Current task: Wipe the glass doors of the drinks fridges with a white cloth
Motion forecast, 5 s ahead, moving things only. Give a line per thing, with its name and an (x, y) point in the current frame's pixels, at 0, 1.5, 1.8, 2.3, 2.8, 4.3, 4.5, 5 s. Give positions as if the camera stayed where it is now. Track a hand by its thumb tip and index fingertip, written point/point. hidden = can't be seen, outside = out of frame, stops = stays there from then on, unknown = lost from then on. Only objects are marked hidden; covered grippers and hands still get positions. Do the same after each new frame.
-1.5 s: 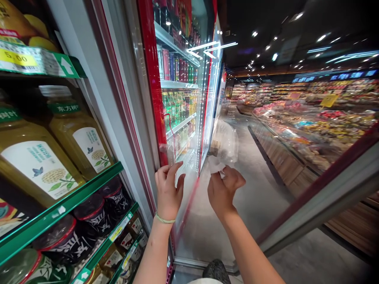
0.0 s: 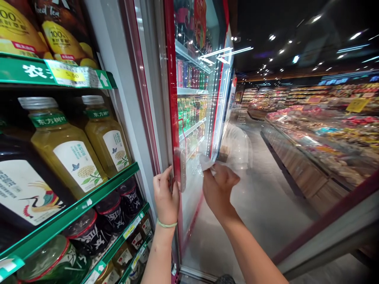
white cloth: (206, 163) (178, 172) (196, 173) (177, 178) (188, 180) (197, 187) (189, 186) (206, 190)
left hand: (173, 180)/(171, 167) (167, 181)/(166, 173) (168, 185)/(167, 174) (169, 185)/(167, 173) (169, 186)/(168, 174) (170, 187)/(168, 173) (169, 187)/(167, 173) (183, 189)/(184, 178)
right hand: (212, 174)/(201, 169) (187, 179)/(182, 179) (193, 180)/(187, 179) (184, 186)/(181, 186) (190, 185)/(185, 186) (195, 190)/(188, 187) (197, 191)/(191, 192) (208, 193)/(200, 191)

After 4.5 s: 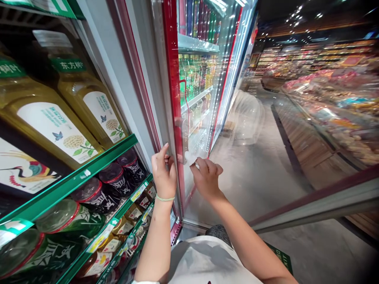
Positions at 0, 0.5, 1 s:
white cloth: (191, 159) (209, 162) (210, 158)
left hand: (170, 159)/(167, 144) (185, 161)/(186, 149) (189, 161)/(189, 151)
right hand: (199, 163)/(193, 164) (211, 165)/(202, 164) (215, 163)/(206, 163)

